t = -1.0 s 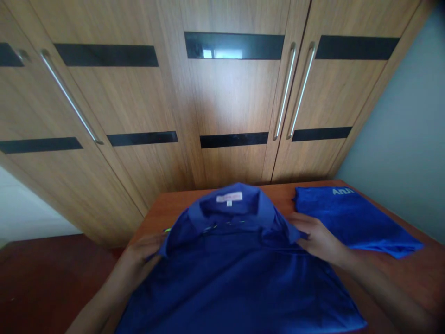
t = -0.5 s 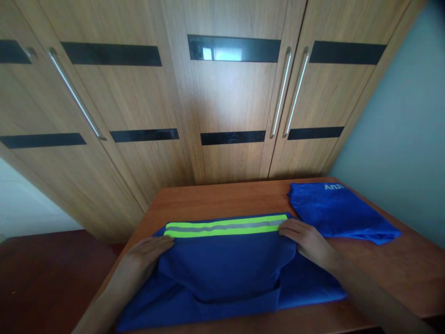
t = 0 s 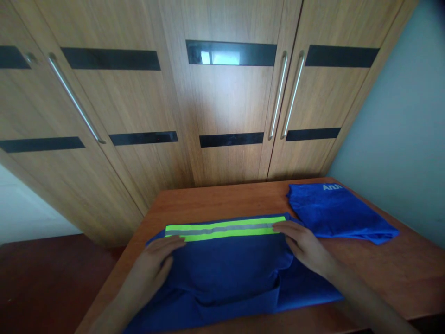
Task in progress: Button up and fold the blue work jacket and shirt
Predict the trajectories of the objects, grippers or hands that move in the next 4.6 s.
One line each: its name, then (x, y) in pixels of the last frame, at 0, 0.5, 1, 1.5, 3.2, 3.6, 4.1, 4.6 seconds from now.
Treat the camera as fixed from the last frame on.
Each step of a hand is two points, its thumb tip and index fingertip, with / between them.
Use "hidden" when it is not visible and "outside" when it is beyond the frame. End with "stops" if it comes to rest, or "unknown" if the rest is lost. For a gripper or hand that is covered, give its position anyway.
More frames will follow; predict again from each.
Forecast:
blue work jacket with reflective stripe: (228, 275) (230, 273) (225, 269) (229, 271) (218, 243) (211, 252) (205, 253) (215, 258)
left hand: (177, 256)/(190, 246) (233, 271)/(232, 239) unknown
right hand: (283, 239)/(267, 234) (255, 257)/(250, 232) (305, 255)/(308, 236) (302, 235)/(292, 240) unknown

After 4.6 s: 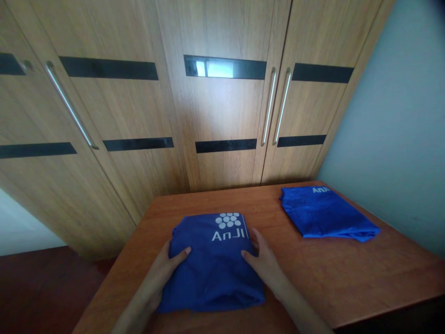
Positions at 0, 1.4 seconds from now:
blue work jacket with reflective stripe: (211, 263) (287, 189)
left hand: (190, 244)/(181, 235) (275, 180)/(263, 167)
right hand: (244, 251)/(251, 229) (311, 192)/(303, 186)

